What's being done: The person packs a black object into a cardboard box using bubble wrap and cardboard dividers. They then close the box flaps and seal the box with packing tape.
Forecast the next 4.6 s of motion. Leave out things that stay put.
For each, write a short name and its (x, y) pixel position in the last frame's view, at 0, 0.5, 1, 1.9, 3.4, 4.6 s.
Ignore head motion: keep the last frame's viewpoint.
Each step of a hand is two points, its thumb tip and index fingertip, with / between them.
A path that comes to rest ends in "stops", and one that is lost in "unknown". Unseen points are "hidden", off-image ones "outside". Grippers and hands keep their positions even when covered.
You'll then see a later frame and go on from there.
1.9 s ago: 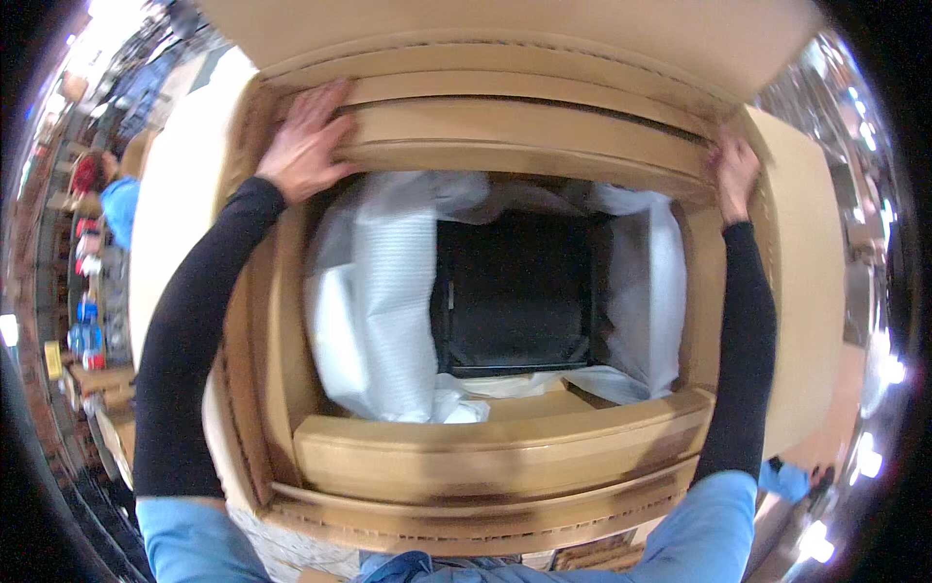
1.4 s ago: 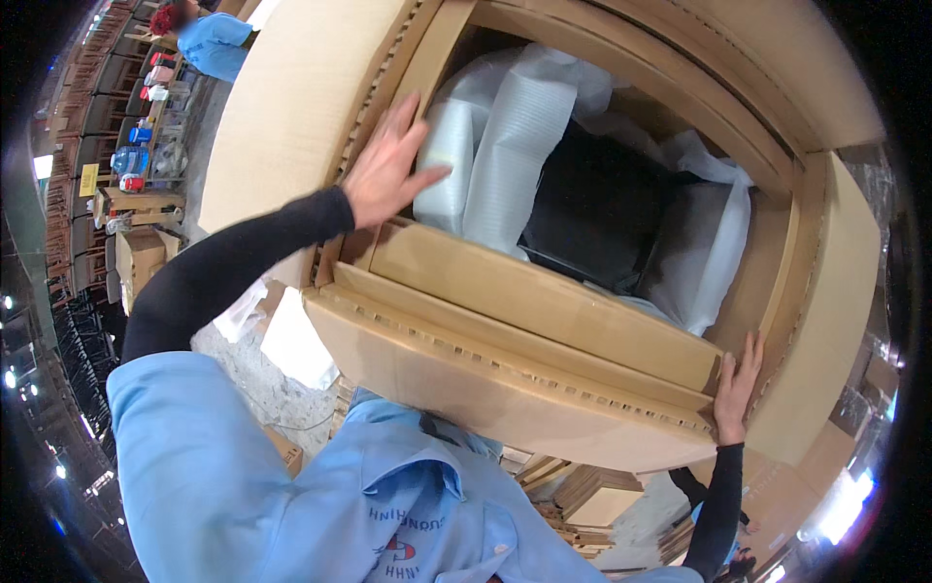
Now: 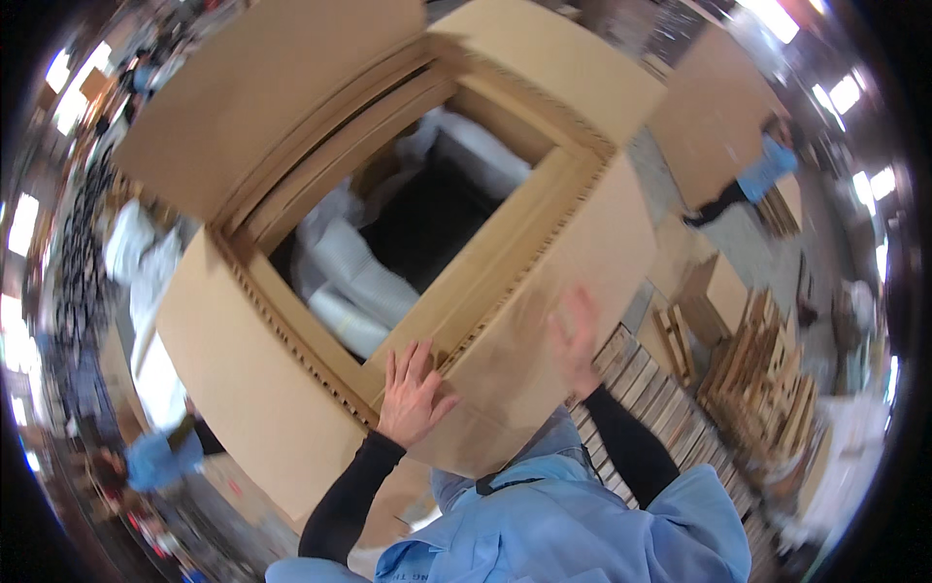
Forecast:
left hand: (451, 397)/(431, 381) (402, 377)/(390, 357) (614, 392)/(622, 360) (735, 495)/(735, 489) (757, 517)/(758, 508) (760, 555)/(761, 547)
right hand: (549, 317)/(563, 292) (639, 459)/(646, 450) (627, 559)/(624, 559) (631, 549)/(625, 550) (730, 582)/outside outside

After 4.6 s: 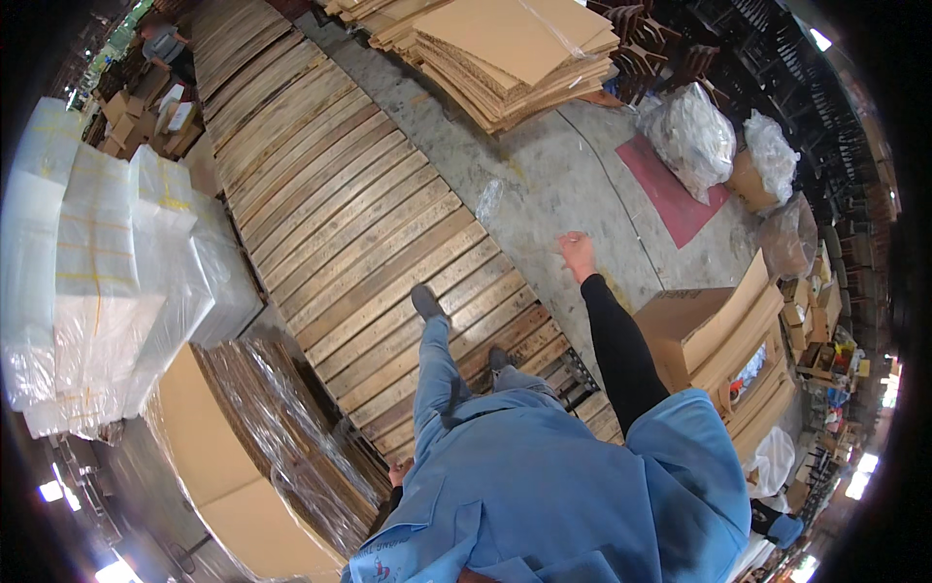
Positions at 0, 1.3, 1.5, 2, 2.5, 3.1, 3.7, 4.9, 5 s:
flat honeycomb cardboard sheet: (513, 36) (481, 0) outside outside outside outside (227, 216) (540, 574) (557, 572)
flat honeycomb cardboard sheet: (513, 36) (483, 18) (495, 19) (490, 10) outside outside (318, 244) (436, 561) (407, 572)
left hand: (410, 451)/(395, 452) (286, 135)/(281, 140) (317, 91)/(310, 93) (340, 55)/(333, 53) outside outside (589, 19)/(616, 56) (622, 504)/(629, 493) (633, 506)/(640, 495)
right hand: (556, 237)/(562, 238) (505, 110)/(514, 122) (490, 108)/(497, 119) (455, 85)/(459, 96) (406, 21)/(439, 36) (345, 70)/(388, 89) (271, 372)/(296, 407) (347, 581)/(352, 578) outside

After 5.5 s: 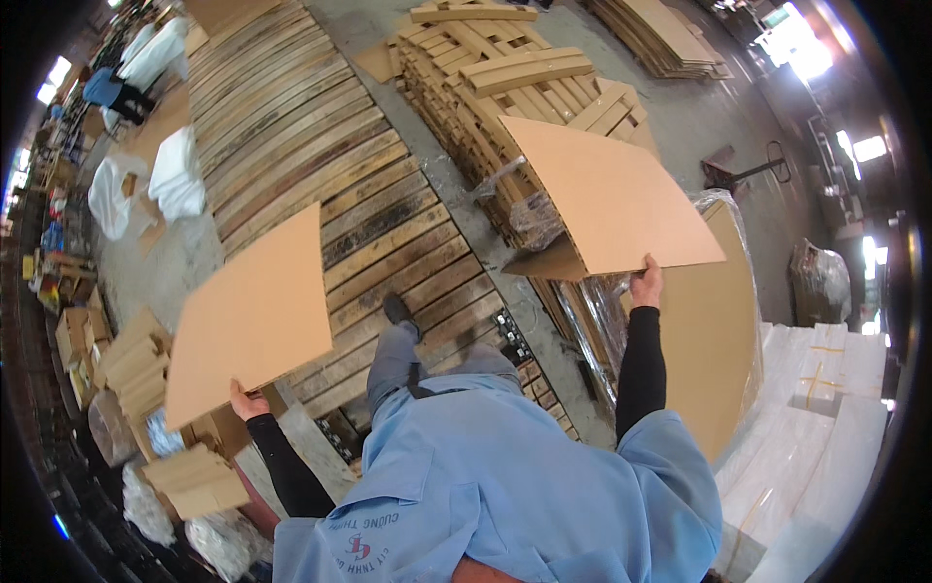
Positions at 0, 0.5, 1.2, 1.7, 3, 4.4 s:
flat honeycomb cardboard sheet: (255, 318) (215, 240) (214, 127) (192, 37) outside outside
flat honeycomb cardboard sheet: (612, 197) (594, 130) (566, 106) (566, 106) hidden hidden
left hand: (229, 381)/(231, 376) (184, 302)/(191, 298) (194, 180)/(198, 178) (199, 78)/(197, 78) (150, 59)/(151, 60) outside
right hand: (644, 250)/(640, 246) (595, 160)/(593, 158) (389, 91)/(392, 99) (268, 17)/(271, 25) outside outside

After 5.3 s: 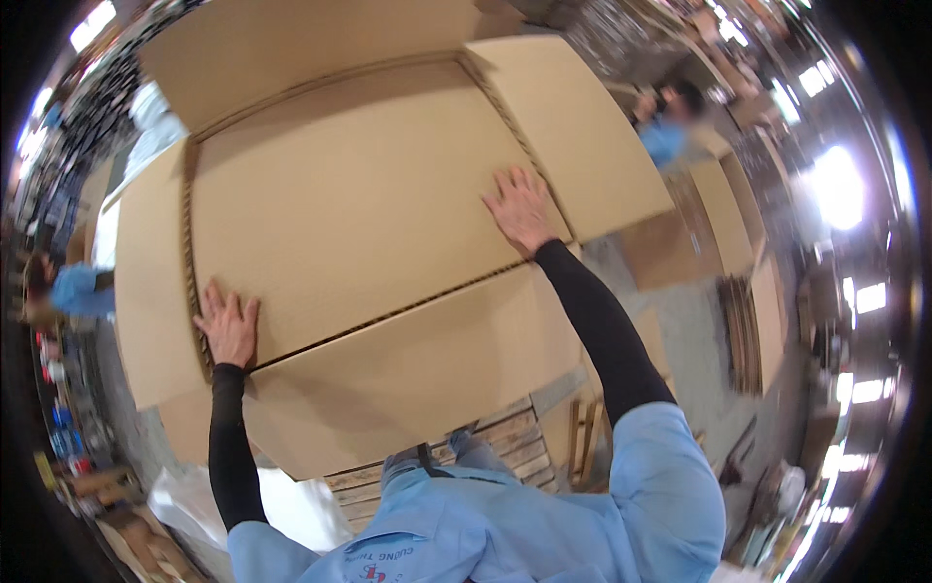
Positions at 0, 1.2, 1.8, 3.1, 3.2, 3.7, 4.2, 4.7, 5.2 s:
flat honeycomb cardboard sheet: (364, 211) (392, 174) (379, 203) hidden hidden hidden hidden hidden hidden
left hand: (252, 303)/(231, 298) (510, 183)/(496, 152) (287, 142)/(273, 133) (523, 462)/(529, 435) (544, 466)/(548, 439) (570, 523)/(570, 509) outside outside outside
right hand: (485, 197)/(499, 172) (417, 193)/(445, 169) (440, 187)/(455, 164) (461, 579)/(452, 578) (444, 567)/(438, 564) outside outside outside outside

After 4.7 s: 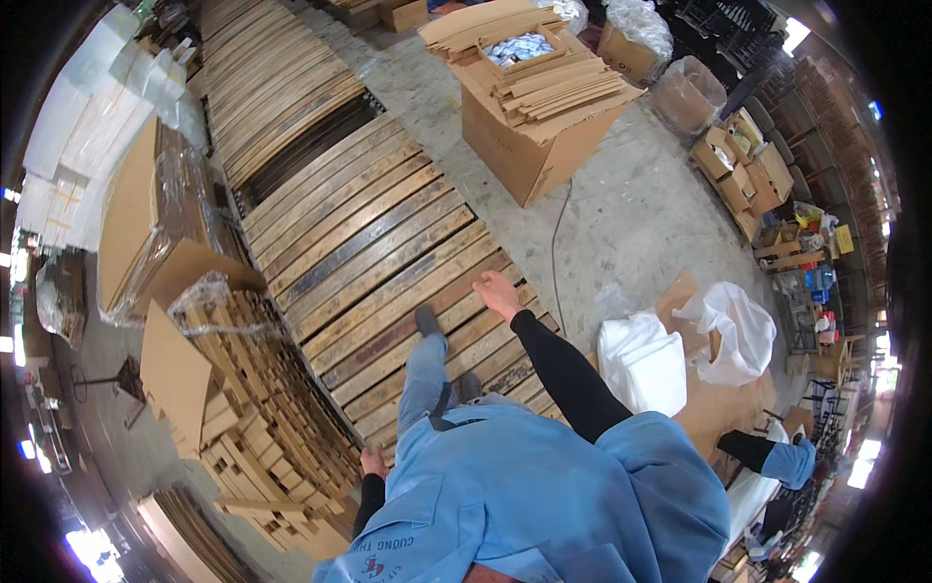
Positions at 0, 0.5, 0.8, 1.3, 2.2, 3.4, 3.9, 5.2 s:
orange tape dispenser: hidden (511, 60) (511, 60) (511, 69) outside (499, 396) (596, 527) outside
left hand: (379, 442)/(377, 448) (321, 245)/(307, 251) (288, 213)/(283, 220) (286, 175)/(273, 188) outside/(420, 5) (529, 401)/(542, 409) (626, 524)/(624, 536) outside
right hand: (474, 284)/(481, 280) (521, 198)/(527, 207) (514, 104)/(517, 117) (509, 74)/(519, 80) (465, 6)/(469, 7) (481, 405)/(520, 393) (563, 514)/(587, 505) outside

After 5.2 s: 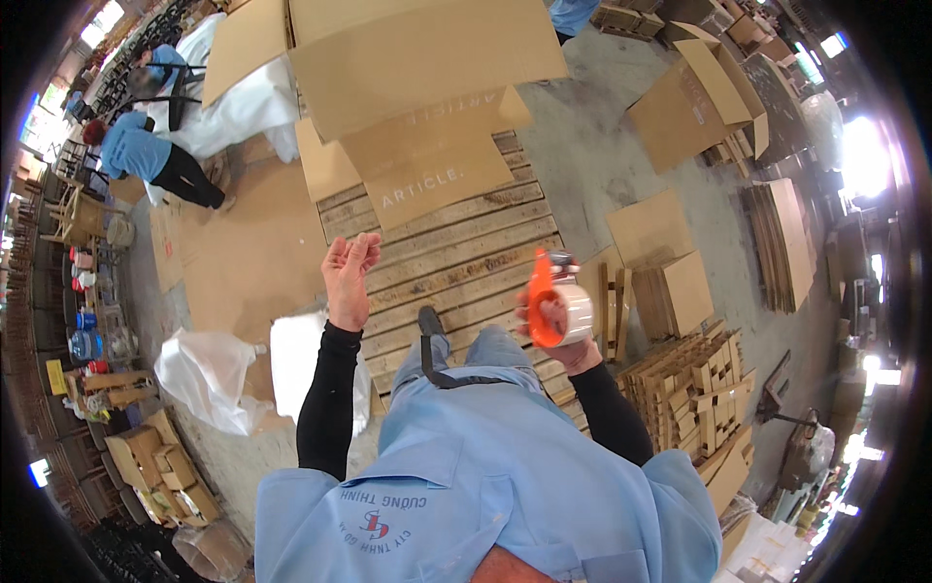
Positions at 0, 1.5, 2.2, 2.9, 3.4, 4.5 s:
large cardboard box: (419, 87) (419, 87) (406, 44) outside outside (400, 13)
orange tape dispenser: (556, 300) (617, 56) (594, 36) (600, 4) (494, 7) outside
left hand: (358, 239)/(358, 248) (265, 110)/(253, 136) (265, 95)/(254, 112) (217, 112)/(222, 110) (338, 72)/(328, 68) (275, 69)/(292, 82)
right hand: (547, 304)/(530, 287) (610, 46)/(606, 50) (585, 32)/(582, 30) outside (488, 9)/(482, 6) outside

